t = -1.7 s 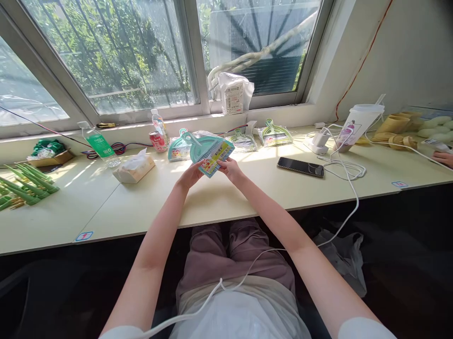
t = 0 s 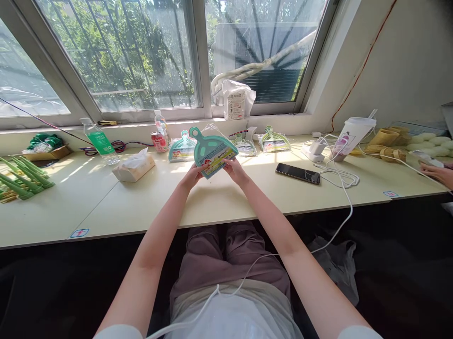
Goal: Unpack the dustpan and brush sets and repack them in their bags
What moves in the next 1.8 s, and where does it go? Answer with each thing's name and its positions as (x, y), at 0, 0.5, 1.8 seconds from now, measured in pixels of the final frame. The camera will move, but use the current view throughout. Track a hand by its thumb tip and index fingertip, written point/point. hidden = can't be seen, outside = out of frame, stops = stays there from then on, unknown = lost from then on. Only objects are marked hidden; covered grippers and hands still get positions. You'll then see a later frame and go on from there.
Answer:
teal dustpan and brush set in clear bag: (213, 153) (217, 149) (202, 146)
left hand: (210, 164)/(210, 159) (210, 164)/(218, 160) (200, 160)/(199, 152)
right hand: (223, 158)/(225, 153) (224, 159)/(227, 153) (237, 151)/(236, 148)

